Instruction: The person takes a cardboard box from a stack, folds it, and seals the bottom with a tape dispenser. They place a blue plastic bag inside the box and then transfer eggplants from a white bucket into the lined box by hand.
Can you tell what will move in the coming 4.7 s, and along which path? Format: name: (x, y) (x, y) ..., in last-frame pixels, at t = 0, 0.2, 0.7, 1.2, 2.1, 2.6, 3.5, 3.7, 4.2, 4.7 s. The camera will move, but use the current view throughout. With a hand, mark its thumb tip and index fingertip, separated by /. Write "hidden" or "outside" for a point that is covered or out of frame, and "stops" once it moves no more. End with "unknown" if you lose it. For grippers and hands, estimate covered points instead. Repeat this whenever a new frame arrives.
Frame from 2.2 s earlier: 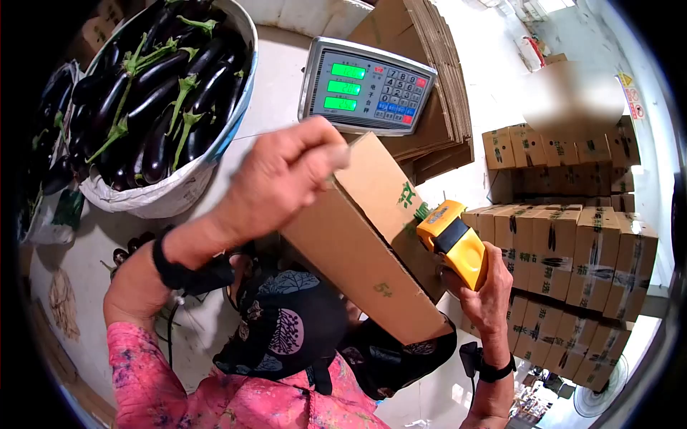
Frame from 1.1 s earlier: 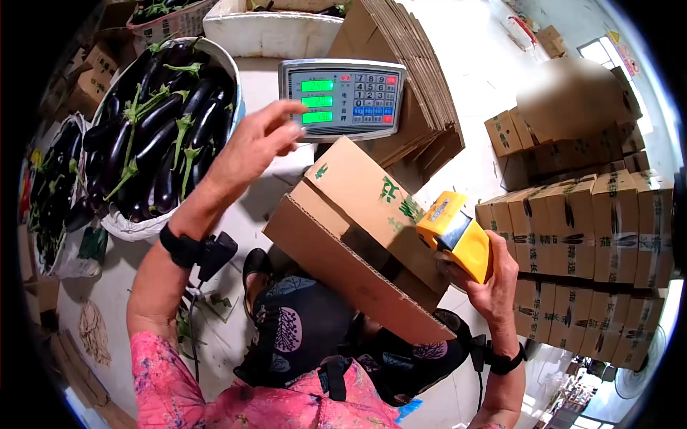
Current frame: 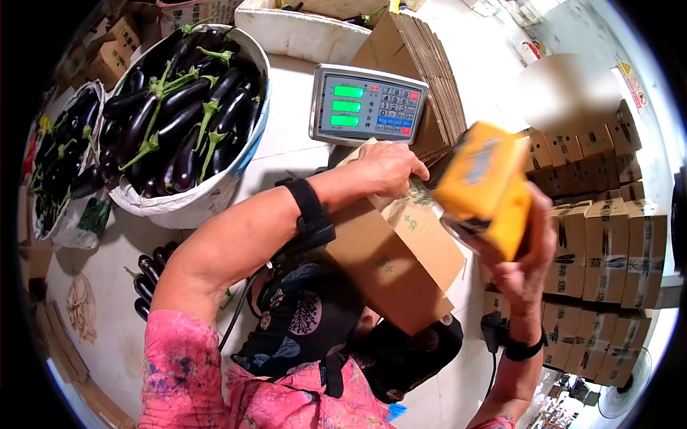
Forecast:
brown cardboard box: (384, 241) (388, 242) (393, 248) (396, 254) (384, 252) (381, 255) (381, 258) (380, 258) (374, 252) (373, 242)
yellow tape dispenser: (485, 191) (512, 173) (517, 217) (502, 227) (438, 209) (432, 201) (425, 209) (432, 208) (432, 202) (437, 209)
left hand: (401, 182)/(423, 176) (413, 189)/(412, 183) (417, 111)/(437, 148) (426, 156)/(433, 153) (402, 157)/(404, 162) (395, 154)/(393, 152) (406, 163)/(403, 166) (396, 159)/(396, 154) (393, 156)/(400, 162) (390, 155)/(396, 159)
right hand: (471, 239)/(516, 181) (511, 254)/(544, 165) (493, 251)/(537, 213) (472, 264)/(519, 224) (431, 248)/(462, 217) (427, 237)/(456, 205) (423, 242)/(454, 215) (434, 243)/(461, 214) (426, 237)/(457, 209) (431, 237)/(460, 214)

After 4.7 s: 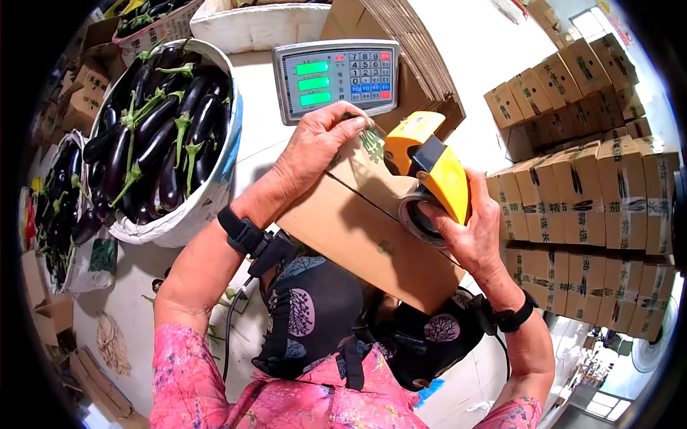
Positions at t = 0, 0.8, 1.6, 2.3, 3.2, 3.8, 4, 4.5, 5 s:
brown cardboard box: (370, 220) (360, 218) (360, 218) (367, 223) (364, 216) (404, 225) (415, 230) (428, 233) (439, 235)
yellow tape dispenser: (427, 172) (406, 187) (408, 201) (421, 209) (401, 199) (475, 273) (471, 275) (459, 270) (450, 284)
left hand: (361, 123)/(371, 126) (300, 129)/(306, 138) (290, 143)/(290, 159) (307, 188)/(302, 192) (376, 140)/(371, 115) (376, 142)/(372, 119) (381, 149)/(395, 130) (397, 156)/(394, 140) (398, 154)/(398, 140)
right hand: (425, 205)/(455, 173) (406, 229)/(430, 178) (411, 232)/(432, 188) (408, 235)/(435, 193) (426, 237)/(439, 194) (490, 297)/(507, 270) (487, 298)/(503, 274) (466, 287)/(485, 271) (460, 303)/(473, 289)

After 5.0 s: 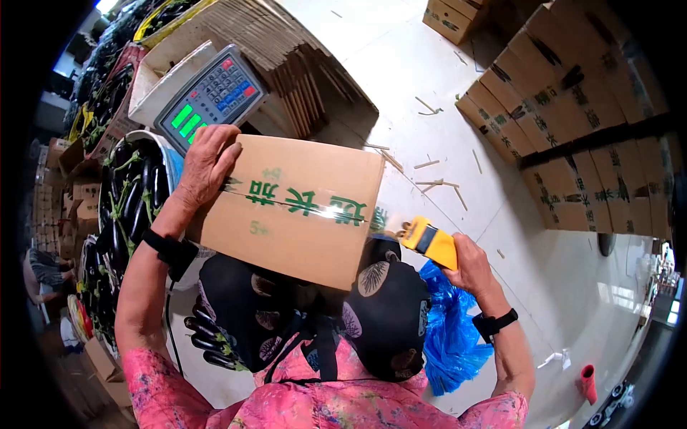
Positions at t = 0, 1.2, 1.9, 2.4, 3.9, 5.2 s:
brown cardboard box: (288, 206) (335, 187) (282, 189) (258, 224) (298, 213) (323, 230)
left hand: (236, 147)/(235, 134) (237, 139)/(237, 128) (193, 137)/(200, 136) (207, 162)/(229, 157) (248, 205)/(266, 211) (245, 259)/(239, 238)
right hand: (442, 262)/(452, 241) (401, 147)/(395, 136) (375, 171)/(363, 179) (304, 235)/(297, 215) (348, 184)/(353, 189) (428, 325)/(431, 329)

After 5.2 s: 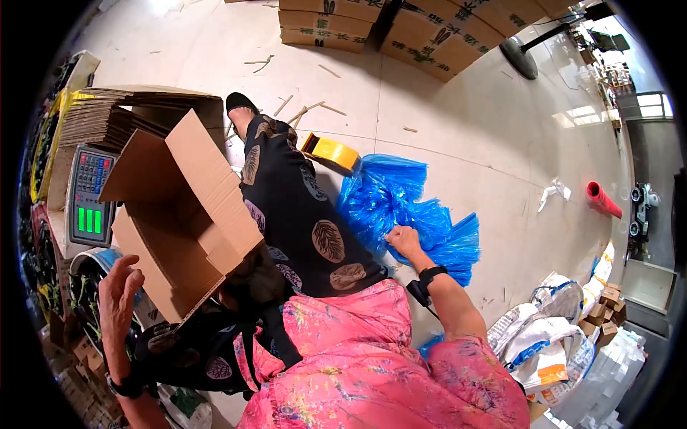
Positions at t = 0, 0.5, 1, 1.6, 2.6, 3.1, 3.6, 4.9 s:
blue plastic bag: (392, 209) (390, 213) (396, 228) (128, 228) (142, 267) (138, 246) (170, 237) (140, 255)
left hand: (137, 271)/(136, 262) (216, 282)/(211, 261) (274, 281)/(272, 234) (54, 224)/(65, 207) (99, 298)/(100, 281) (187, 273)/(174, 253) (140, 265)/(98, 234) (95, 242)/(97, 239)
right hand: (382, 236)/(389, 237) (373, 249)/(376, 253) (410, 181)/(405, 185) (298, 295)/(276, 229) (184, 220)/(183, 218) (153, 204)/(153, 203) (160, 197)/(157, 201) (126, 198)/(128, 210)

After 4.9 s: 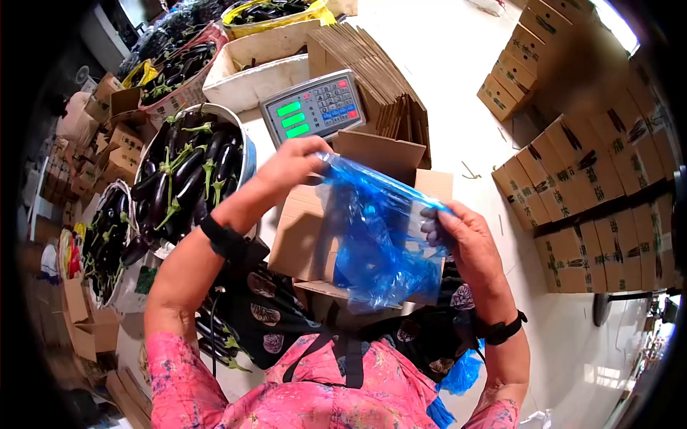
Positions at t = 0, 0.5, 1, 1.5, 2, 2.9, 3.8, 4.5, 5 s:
blue plastic bag: (381, 236) (377, 236) (365, 187) (374, 180) (377, 191) (386, 182) (379, 170) (388, 189) (375, 247)
left hand: (332, 162)/(334, 162) (297, 209)/(297, 211) (300, 133)/(301, 136) (320, 159)/(324, 164) (322, 158)/(326, 161) (320, 163)/(327, 166) (325, 132)/(322, 120) (331, 213)/(340, 208) (357, 362)/(355, 354)
right hand: (441, 210)/(422, 210) (470, 202)/(460, 204) (465, 169)/(457, 173) (444, 130)/(440, 139) (456, 163)/(456, 171) (466, 143)/(467, 151) (434, 154)/(433, 155) (468, 230)/(450, 215) (468, 282)/(459, 278)

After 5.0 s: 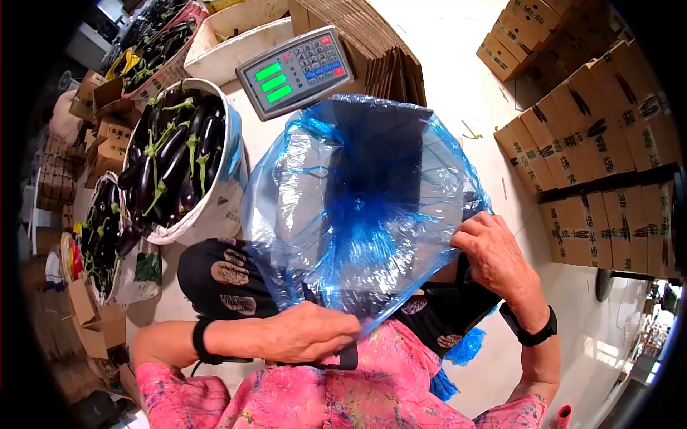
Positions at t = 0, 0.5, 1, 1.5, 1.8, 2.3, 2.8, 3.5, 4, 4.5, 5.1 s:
brown cardboard box: (365, 214) (365, 214) (357, 203) (358, 206) (359, 213) (360, 199) (355, 206) (355, 201) (385, 199) (396, 207) (375, 175)
blue plastic bag: (365, 214) (374, 201) (359, 197) (352, 199) (351, 213) (371, 193) (367, 208) (339, 192) (381, 198) (393, 207) (373, 175)
left hand: (348, 345)/(346, 337) (351, 333)/(367, 319) (255, 213)/(257, 182) (282, 215)/(275, 222) (274, 228)/(271, 234) (268, 256)/(273, 260) (271, 285)/(276, 285) (303, 147)/(304, 128) (271, 281)/(273, 281) (282, 291)/(285, 292) (273, 296)/(278, 295)
right hand: (471, 253)/(461, 248) (473, 246)/(471, 246) (423, 200)/(447, 181) (411, 202)/(444, 178) (408, 215)/(410, 200) (407, 222)/(426, 215) (423, 143)/(424, 147) (354, 169)/(360, 160) (358, 194)/(365, 189) (375, 210)/(373, 205) (375, 176)/(379, 170)

